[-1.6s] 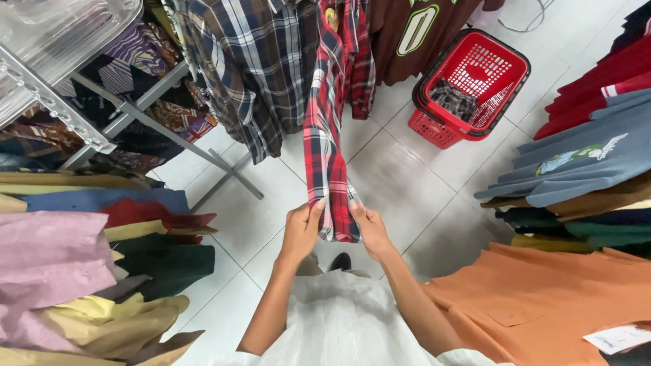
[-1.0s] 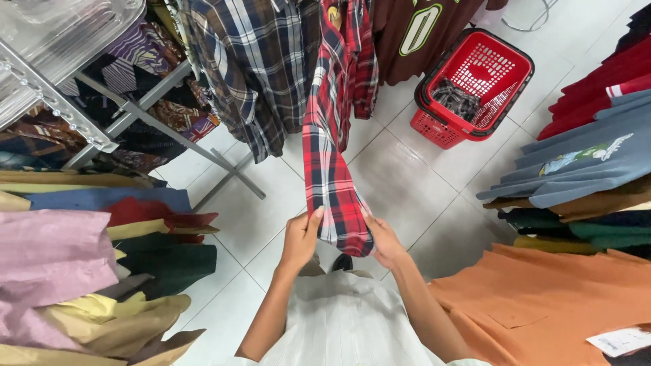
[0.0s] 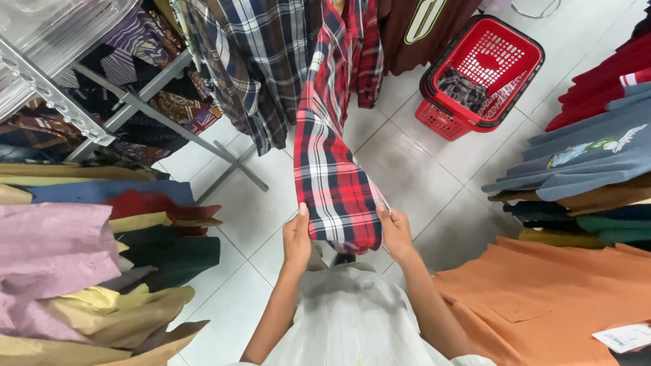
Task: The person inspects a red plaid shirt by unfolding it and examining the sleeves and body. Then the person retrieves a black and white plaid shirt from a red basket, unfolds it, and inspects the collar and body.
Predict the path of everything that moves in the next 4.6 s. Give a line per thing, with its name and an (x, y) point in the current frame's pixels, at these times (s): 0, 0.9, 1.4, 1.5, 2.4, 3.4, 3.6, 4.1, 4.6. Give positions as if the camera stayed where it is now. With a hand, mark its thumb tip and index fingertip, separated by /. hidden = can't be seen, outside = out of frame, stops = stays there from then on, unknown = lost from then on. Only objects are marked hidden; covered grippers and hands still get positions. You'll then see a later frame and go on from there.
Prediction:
red plaid shirt on a hanger: (332, 100) (325, 109) (329, 102) (326, 103) (324, 104) (316, 108) (312, 108) (313, 102) (313, 99)
left hand: (300, 209)/(307, 234) (297, 218)/(312, 237) (328, 234)/(327, 260) (303, 231)/(308, 253) (317, 210)/(318, 244) (296, 198)/(312, 220) (315, 207)/(323, 216) (299, 189)/(312, 216) (316, 203)/(328, 224)
right hand: (379, 205)/(380, 225) (362, 212)/(358, 220) (342, 231)/(347, 253) (364, 214)/(365, 234) (386, 199)/(387, 225) (354, 202)/(348, 210) (370, 191)/(358, 209) (383, 183)/(371, 199) (359, 189)/(352, 214)

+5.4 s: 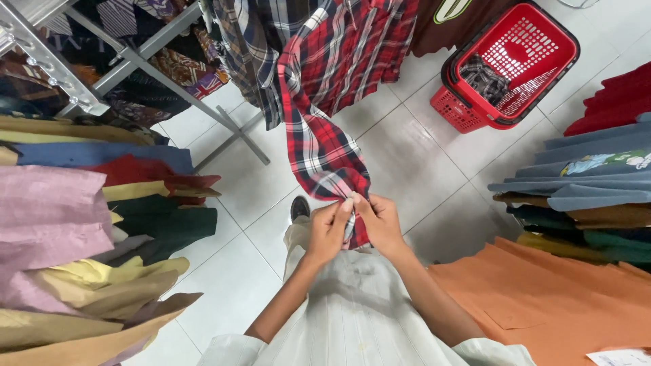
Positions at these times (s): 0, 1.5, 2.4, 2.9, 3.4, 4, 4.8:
red plaid shirt on a hanger: (334, 76) (329, 76) (330, 78) (332, 74) (331, 74) (343, 63) (343, 63)
left hand: (348, 202)/(346, 228) (346, 220)/(352, 230) (336, 217)/(327, 240) (337, 221)/(341, 243) (353, 238)/(353, 256) (305, 223)/(317, 221) (332, 25)/outside
right hand: (356, 195)/(358, 216) (367, 210)/(371, 230) (365, 212)/(366, 232) (375, 211)/(373, 231) (361, 227)/(363, 245) (379, 237)/(375, 246) (440, 28)/(441, 19)

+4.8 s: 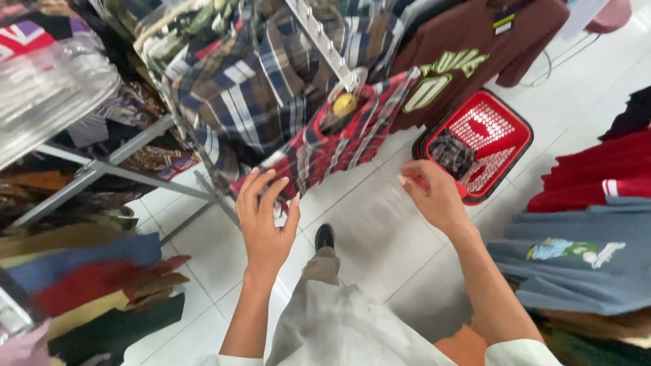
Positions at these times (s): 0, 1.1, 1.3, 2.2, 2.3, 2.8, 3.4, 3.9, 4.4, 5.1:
red plaid shirt on a hanger: (331, 142) (338, 162) (338, 161) (349, 172) (353, 178) (355, 188) (365, 189) (372, 200) (378, 207) (336, 145)
left hand: (294, 196)/(286, 180) (312, 158)/(302, 152) (327, 160)/(310, 146) (318, 206)/(314, 216) (321, 219)/(321, 230) (330, 250)/(325, 248) (363, 277)/(356, 281) (379, 304)/(379, 307) (372, 313)/(369, 308) (363, 297)/(353, 295)
right hand: (398, 181)/(400, 170) (385, 104)/(388, 105) (401, 111)/(378, 104) (409, 141)/(412, 131) (412, 154)/(414, 139) (415, 192)/(412, 176) (434, 231)/(434, 230) (457, 247)/(446, 237) (469, 236)/(465, 223) (446, 238)/(440, 237)

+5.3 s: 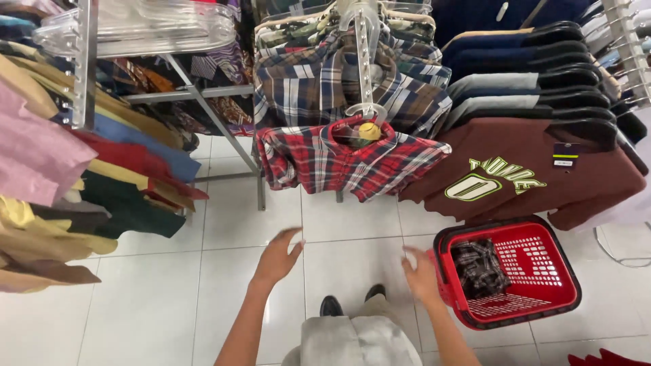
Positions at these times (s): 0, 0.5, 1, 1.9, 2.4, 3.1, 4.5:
red plaid shirt on a hanger: (348, 163) (346, 167) (319, 175) (368, 162) (363, 125) (357, 96) (352, 133)
empty clear plastic hanger: hidden hidden hidden hidden outside outside (353, 3)
left hand: (302, 241)/(302, 229) (396, 125)/(388, 87) (382, 122)/(392, 86) (363, 109)/(369, 97) (358, 53)/(363, 37) (348, 11)/outside (310, 178)/(312, 165)
right hand: (405, 259)/(404, 248) (374, 159)/(382, 128) (379, 161)/(379, 150) (386, 124)/(379, 108) (387, 67)/(382, 70) (376, 22)/outside outside

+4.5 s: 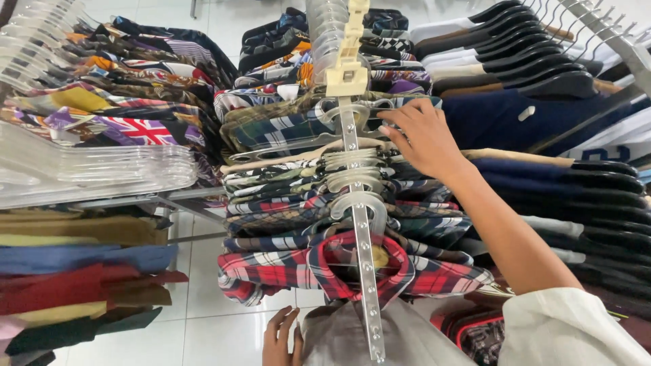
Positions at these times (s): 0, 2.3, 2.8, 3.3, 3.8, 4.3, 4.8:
empty clear plastic hanger: (344, 139) (357, 328) (363, 316) stops
right hand: (386, 129)/(382, 118) (387, 347)/(396, 316) outside outside outside outside outside

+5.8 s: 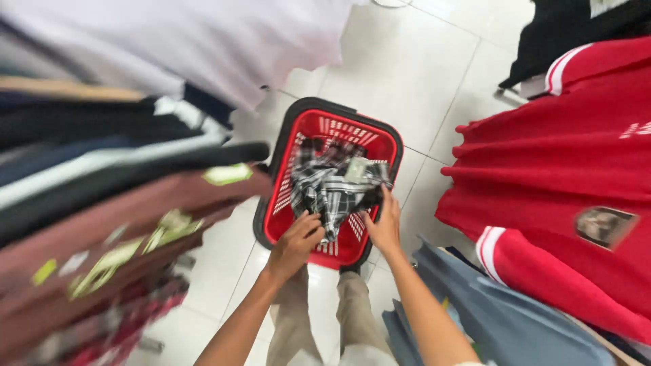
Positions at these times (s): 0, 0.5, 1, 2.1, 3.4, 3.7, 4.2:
black and white plaid shirt: (338, 185) (270, 342) outside outside outside outside outside
left hand: (318, 234)/(323, 232) outside outside outside outside outside outside
right hand: (364, 212)/(384, 183) (271, 296)/(273, 282) outside outside outside outside outside

